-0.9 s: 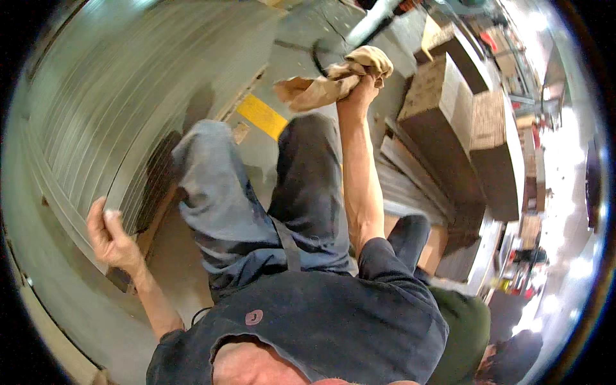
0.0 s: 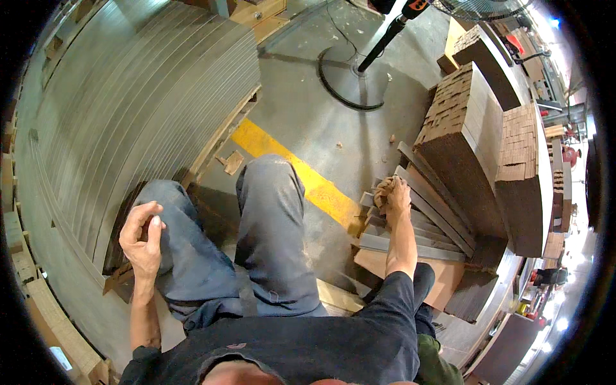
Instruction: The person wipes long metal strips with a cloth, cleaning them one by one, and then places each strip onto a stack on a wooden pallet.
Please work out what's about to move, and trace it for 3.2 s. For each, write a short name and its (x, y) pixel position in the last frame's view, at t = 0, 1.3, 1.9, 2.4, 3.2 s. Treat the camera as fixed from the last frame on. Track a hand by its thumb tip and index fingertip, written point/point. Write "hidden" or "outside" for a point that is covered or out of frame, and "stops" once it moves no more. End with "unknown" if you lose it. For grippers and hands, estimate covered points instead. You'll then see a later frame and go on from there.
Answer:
tan cloth: (386, 193) hidden (271, 81) (199, 99) (264, 80)
long metal strip: hidden hidden (194, 39) (219, 82) (243, 128)
left hand: (155, 219)/(154, 204) (231, 162)/(216, 106) (204, 146)/(200, 132) (227, 139)/(217, 130) (240, 163)/(232, 145)

